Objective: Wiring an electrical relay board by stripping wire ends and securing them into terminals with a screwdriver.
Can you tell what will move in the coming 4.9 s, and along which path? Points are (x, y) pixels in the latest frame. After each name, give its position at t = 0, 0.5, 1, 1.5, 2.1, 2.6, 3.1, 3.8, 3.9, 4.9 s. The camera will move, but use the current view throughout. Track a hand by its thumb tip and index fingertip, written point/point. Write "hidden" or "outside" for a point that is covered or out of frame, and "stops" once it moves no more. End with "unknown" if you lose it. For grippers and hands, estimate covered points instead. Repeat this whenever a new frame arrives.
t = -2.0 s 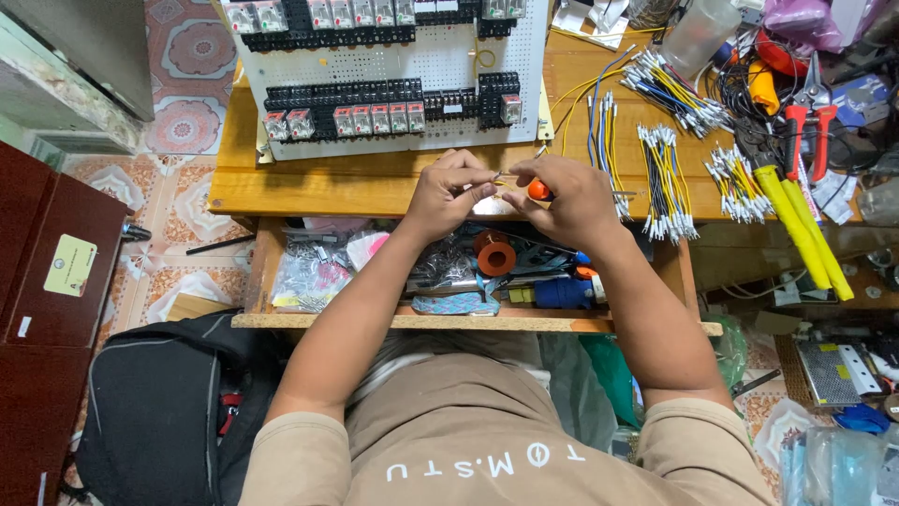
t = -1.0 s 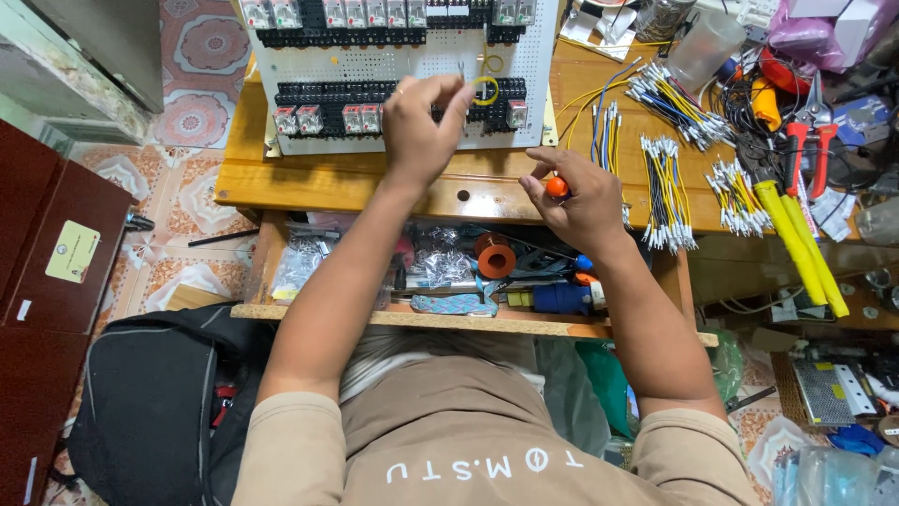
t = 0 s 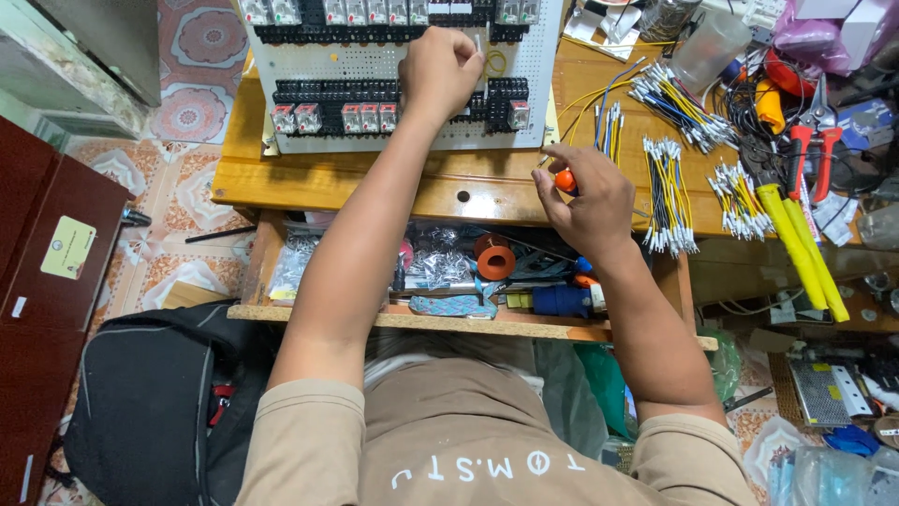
orange and blue screwdriver: (566, 180) (601, 152) (545, 60) (518, 29) (523, 15) outside (522, 22) (525, 24) (524, 29) (528, 35)
right hand: (538, 169)/(545, 154) (563, 151)/(589, 126) (547, 84)/(571, 63) (515, 41)/(533, 29) (514, 18)/(533, 0) outside (500, 14)/(521, 16) (526, 30)/(526, 7) (518, 27)/(528, 18) (506, 32)/(526, 25)

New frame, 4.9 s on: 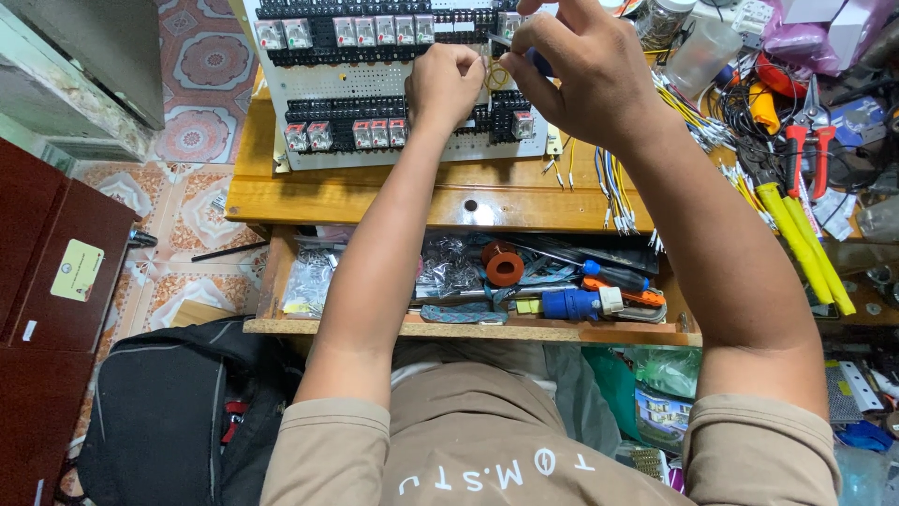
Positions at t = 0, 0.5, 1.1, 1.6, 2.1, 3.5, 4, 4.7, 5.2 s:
right hand: (508, 53)/(527, 46) (515, 46)/(520, 32) (520, 47)/(528, 40) (544, 65)/(526, 34) (510, 61)/(526, 40) (522, 49)/(524, 44) (536, 72)/(517, 48) (524, 65)/(522, 51) (508, 48)/(524, 28)

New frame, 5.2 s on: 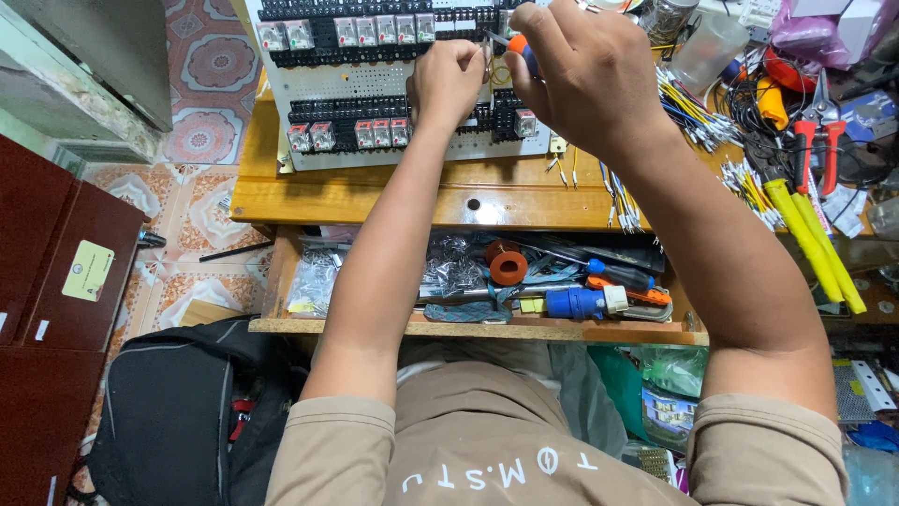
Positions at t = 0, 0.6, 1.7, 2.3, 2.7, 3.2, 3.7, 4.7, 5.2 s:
orange and blue screwdriver: (520, 48) (531, 40) (523, 56) (520, 59) (516, 63) (516, 58) (567, 97) (545, 152) (547, 160)
left hand: (479, 49)/(482, 79) (483, 49)/(488, 76) (484, 47)/(489, 72) (482, 48)/(489, 72) (483, 48)/(489, 73) (482, 49)/(491, 74) (483, 55)/(487, 73) (488, 91)/(485, 84) (484, 91)/(481, 86)
right hand: (509, 45)/(524, 25) (510, 47)/outside (510, 66)/(529, 25) (513, 59)/(522, 37) (518, 76)/(522, 35) (513, 62)/(526, 48) (572, 108)/(600, 99) (557, 163)/(576, 157) (557, 167)/(577, 163)

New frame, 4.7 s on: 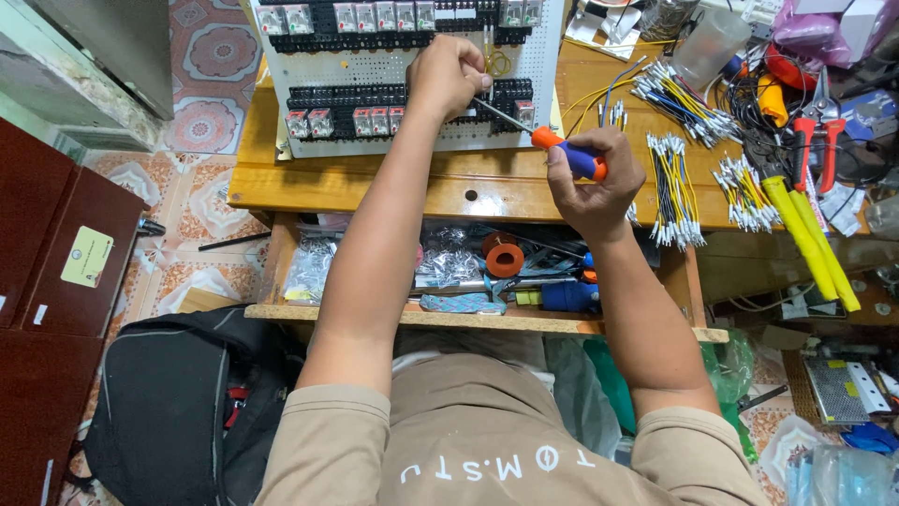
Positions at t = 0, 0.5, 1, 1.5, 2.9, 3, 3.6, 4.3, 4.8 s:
orange and blue screwdriver: (545, 139) (546, 148) (539, 149) (543, 145) (531, 137) (529, 135) (513, 125) (509, 120) (521, 121)
right hand: (556, 151)/(576, 145) (557, 154)/(577, 150) (548, 158)/(568, 154) (553, 154)/(571, 152) (533, 137)/(552, 146) (529, 132)/(551, 142) (501, 128)/(521, 118) (538, 144)/(510, 128) (538, 133)/(532, 125)

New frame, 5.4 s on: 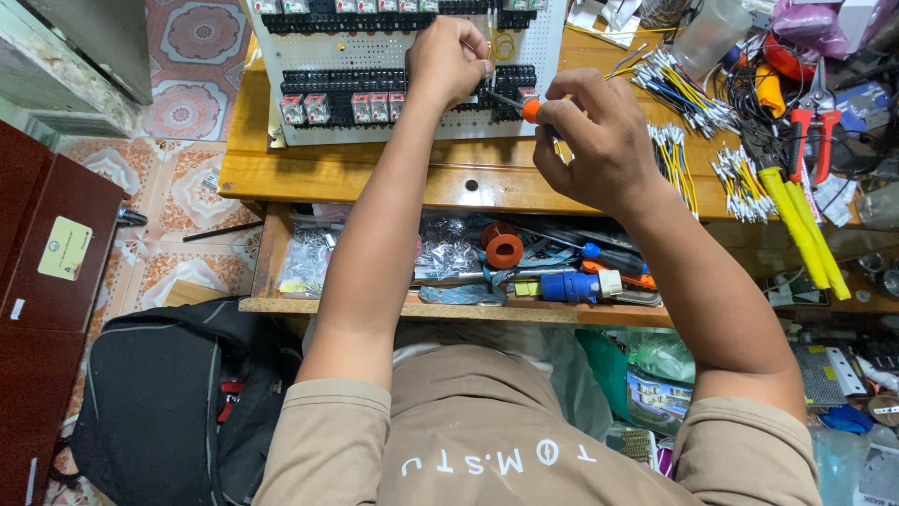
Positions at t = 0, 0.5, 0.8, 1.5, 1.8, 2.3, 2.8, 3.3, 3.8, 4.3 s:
orange and blue screwdriver: (532, 110) (527, 115) (526, 111) (528, 116) (531, 118) (529, 120) (530, 120) (526, 121) stops
right hand: (546, 123)/(546, 119) (527, 130)/(527, 132) (516, 127)/(524, 120) (533, 124)/(534, 121) (527, 130)/(535, 123) (536, 138)/(531, 131) (516, 140)/(531, 129) (541, 147)/(526, 134) (533, 133)/(526, 122) (517, 133)/(526, 117)

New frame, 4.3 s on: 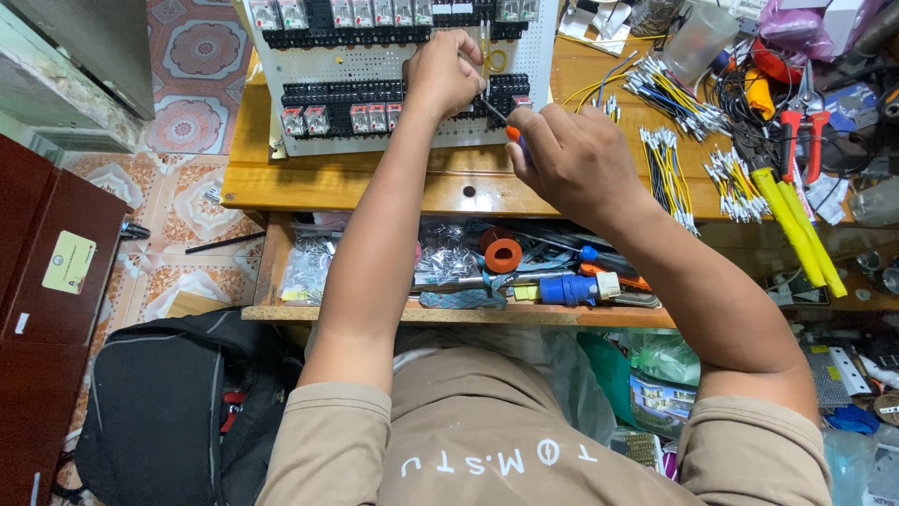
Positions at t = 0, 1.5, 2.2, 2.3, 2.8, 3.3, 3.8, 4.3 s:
orange and blue screwdriver: (514, 132) (513, 124) (617, 118) (621, 121) (601, 128) (603, 132) (673, 151) (719, 137)
left hand: (485, 84)/(481, 63) (487, 85)/(480, 68) (468, 81)/(476, 64) (469, 82)/(476, 63) (485, 60)/(481, 64) (475, 55)/(476, 67) (478, 61)/(481, 75) (478, 73)/(479, 72)
right hand: (510, 139)/(519, 123) (508, 134)/(522, 129) (667, 110)/(662, 116) (672, 114)/(666, 121) (642, 118)/(637, 123) (647, 112)/(637, 121) (732, 83)/(694, 118) (684, 138)/(705, 126)

